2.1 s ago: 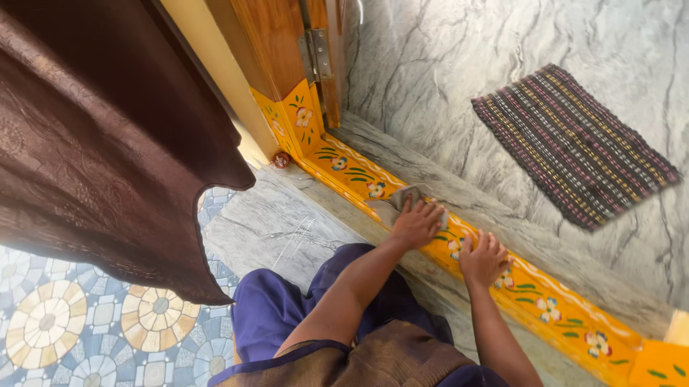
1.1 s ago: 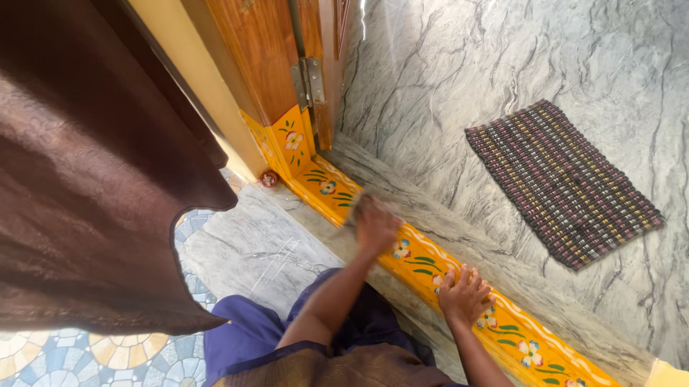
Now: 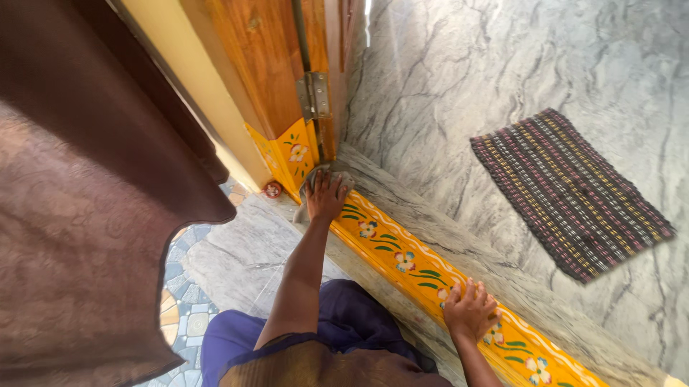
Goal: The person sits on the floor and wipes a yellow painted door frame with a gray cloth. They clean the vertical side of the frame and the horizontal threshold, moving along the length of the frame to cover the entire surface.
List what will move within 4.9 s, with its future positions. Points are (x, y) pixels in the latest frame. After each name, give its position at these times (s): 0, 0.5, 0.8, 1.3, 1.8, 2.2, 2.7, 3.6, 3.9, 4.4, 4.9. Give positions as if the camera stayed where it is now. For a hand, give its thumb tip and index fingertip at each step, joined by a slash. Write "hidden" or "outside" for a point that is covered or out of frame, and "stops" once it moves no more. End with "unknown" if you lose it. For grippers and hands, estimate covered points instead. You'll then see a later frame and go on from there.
gray cloth: (320, 184) (428, 276) (391, 251) (338, 208) (431, 280) (414, 283) (366, 229) (308, 200) (360, 223) (521, 332) (436, 258)
left hand: (346, 189)/(341, 176) (434, 306)/(451, 285) (381, 273)/(408, 264) (335, 234)/(357, 210) (423, 315)/(452, 290) (402, 279)/(416, 269) (362, 256)/(350, 236) (341, 253)/(321, 232) (361, 253)/(348, 228) (410, 244)/(410, 220) (411, 228)/(406, 218)
right hand: (457, 287)/(471, 280) (465, 294)/(478, 287) (466, 296)/(479, 291) (463, 290)/(476, 284) (464, 283)/(479, 275) (411, 306)/(425, 280) (368, 250)/(383, 221) (310, 219)/(319, 187) (358, 248)/(367, 214) (501, 347)/(549, 326) (427, 275)/(454, 251)

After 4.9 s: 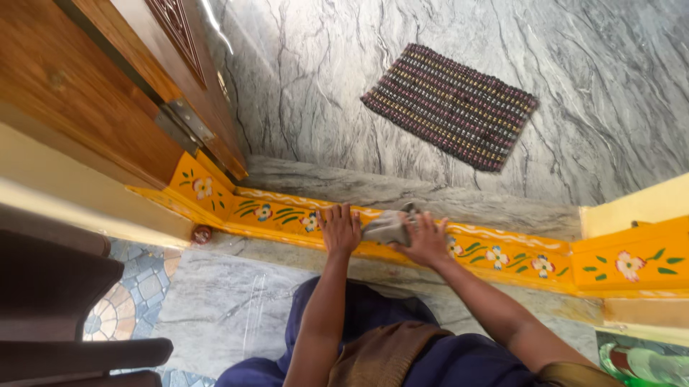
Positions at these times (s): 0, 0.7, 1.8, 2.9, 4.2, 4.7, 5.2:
gray cloth: (392, 227) (448, 216) outside (565, 252) (453, 226) (545, 237) (422, 224)
left hand: (357, 213)/(348, 206) (352, 209)/(340, 196) (408, 234)/(398, 209) (408, 235)/(398, 210) (408, 236)/(399, 213) (410, 238)/(402, 213) (392, 237)/(381, 210)
right hand: (392, 246)/(404, 212) (446, 225)/(461, 214) outside (542, 257)/(554, 245) (435, 245)/(444, 224) (523, 239)/(535, 228) (407, 239)/(411, 219)

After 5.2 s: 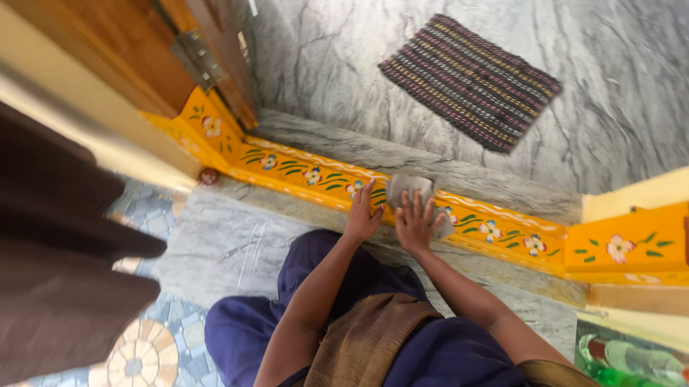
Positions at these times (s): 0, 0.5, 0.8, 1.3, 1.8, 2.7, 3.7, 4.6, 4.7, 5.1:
gray cloth: (415, 198) (349, 199) (333, 192) (264, 176) (332, 200) (261, 172) (309, 195) (366, 200) (368, 199) (304, 191)
left hand: (382, 207)/(374, 179) (378, 203)/(366, 182) (362, 190)/(348, 174) (293, 166)/(275, 156) (361, 205)/(345, 185) (283, 172)/(264, 158) (327, 198)/(320, 179) (384, 211)/(379, 191) (388, 214)/(385, 194) (317, 194)/(311, 176)
right hand: (398, 211)/(405, 192) (382, 202)/(382, 190) (385, 209)/(392, 196) (381, 213)/(391, 196) (384, 212)/(395, 197) (385, 215)/(395, 198) (386, 216)/(396, 200) (392, 209)/(400, 192) (393, 207)/(402, 190) (388, 214)/(394, 196)

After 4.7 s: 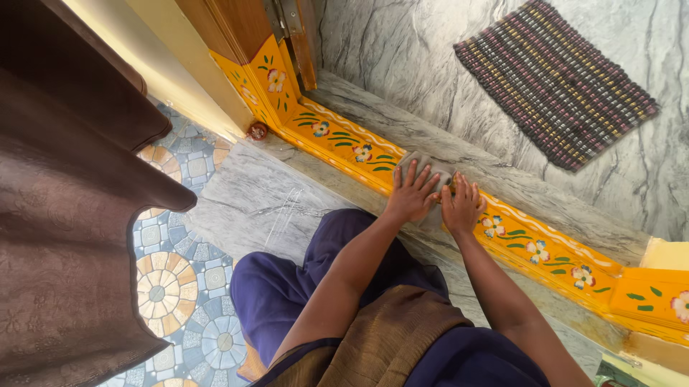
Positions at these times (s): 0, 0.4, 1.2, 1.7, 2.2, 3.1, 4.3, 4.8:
gray cloth: (420, 175) (356, 150) (440, 177) (484, 194) (558, 235) (506, 213) (471, 174) (588, 245)
left hand: (436, 196)/(438, 175) (368, 156)/(367, 137) (419, 177)/(421, 145) (393, 169)/(404, 143) (390, 172)/(400, 144) (388, 179)/(403, 144) stops
right hand: (443, 190)/(457, 175) (436, 195)/(447, 179) (431, 192)/(439, 170) (463, 216)/(476, 189) (519, 265)/(566, 221) (492, 192)/(501, 186) (445, 171)/(453, 159) (559, 231)/(577, 219)

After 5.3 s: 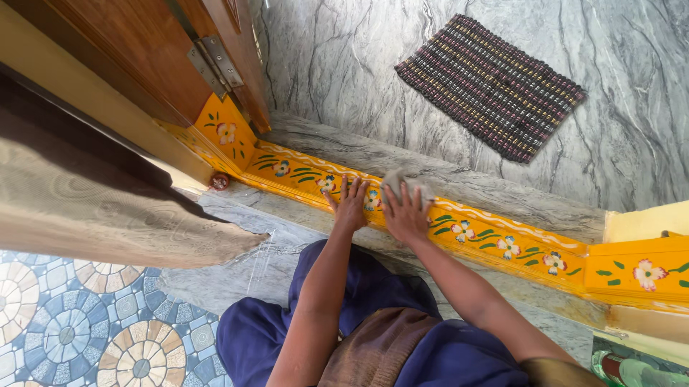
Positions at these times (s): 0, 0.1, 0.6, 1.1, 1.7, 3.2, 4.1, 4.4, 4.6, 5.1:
gray cloth: (405, 192) (399, 185) (567, 237) (469, 209) (455, 206) (577, 239) (413, 208) (518, 236) (565, 247) (456, 216)
right hand: (383, 206)/(387, 186) (380, 198)/(383, 179) (530, 231)/(542, 215) (441, 223)/(449, 202) (432, 222)/(440, 200) (546, 221)/(553, 228) (390, 209)/(397, 190) (498, 229)/(507, 215) (551, 240)/(566, 238) (424, 213)/(436, 197)

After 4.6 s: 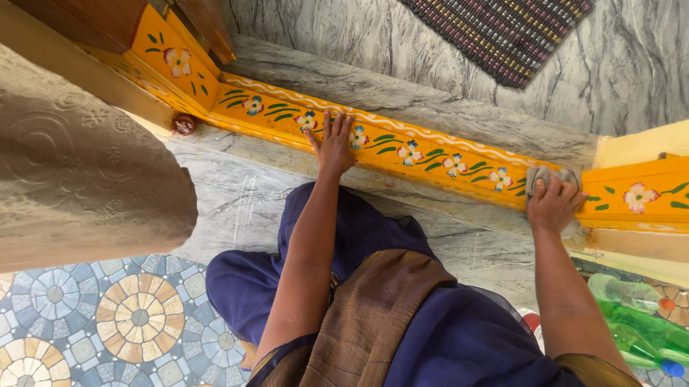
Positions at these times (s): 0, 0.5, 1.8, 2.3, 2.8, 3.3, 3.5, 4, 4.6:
gray cloth: (552, 184) (444, 158) (468, 160) (388, 136) (538, 173) (465, 160) (404, 146) (498, 159) (453, 153)
left hand: (341, 152)/(349, 116) (338, 154)/(349, 118) (342, 151)/(350, 115) (336, 154)/(346, 119) (336, 153)/(345, 116) (336, 152)/(346, 115) (337, 154)/(346, 116) (339, 157)/(346, 115) (366, 140)/(366, 120)
right hand: (540, 177)/(554, 174) (411, 156)/(424, 137) (436, 153)/(451, 135) (354, 138)/(362, 114) (514, 156)/(528, 147) (438, 152)/(454, 135) (376, 145)/(391, 124) (469, 141)/(477, 138) (433, 138)/(451, 123)

